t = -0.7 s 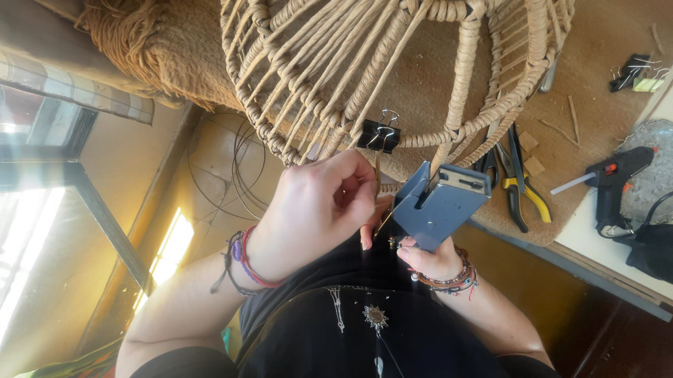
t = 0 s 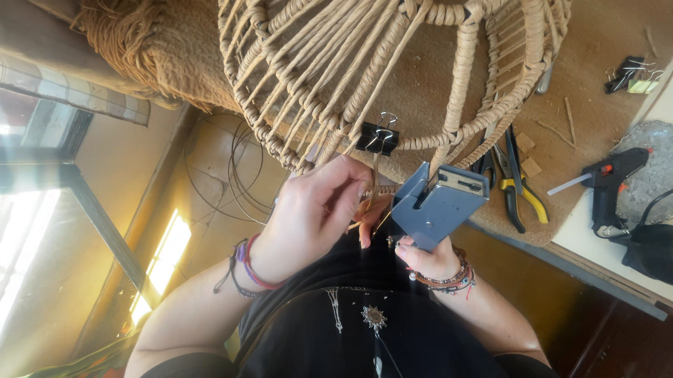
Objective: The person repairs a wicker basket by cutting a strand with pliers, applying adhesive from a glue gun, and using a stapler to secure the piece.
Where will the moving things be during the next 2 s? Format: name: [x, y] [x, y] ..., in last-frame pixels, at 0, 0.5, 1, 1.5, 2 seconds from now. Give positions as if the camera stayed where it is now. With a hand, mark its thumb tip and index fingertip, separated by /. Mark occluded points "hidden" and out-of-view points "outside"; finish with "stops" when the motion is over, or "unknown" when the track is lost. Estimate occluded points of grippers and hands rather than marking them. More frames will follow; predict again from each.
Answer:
blue-grey staple gun: [439, 207] [432, 206] [444, 207] [458, 204] [565, 110]
left hand: [356, 184]/[365, 186] [341, 186]/[368, 178] [362, 196]/[363, 198] [375, 202]/[368, 187] [374, 181]/[381, 182]
right hand: [391, 253]/[360, 222] [392, 243]/[366, 222] [395, 240]/[370, 220] [415, 251]/[388, 209] [538, 134]/[584, 122]

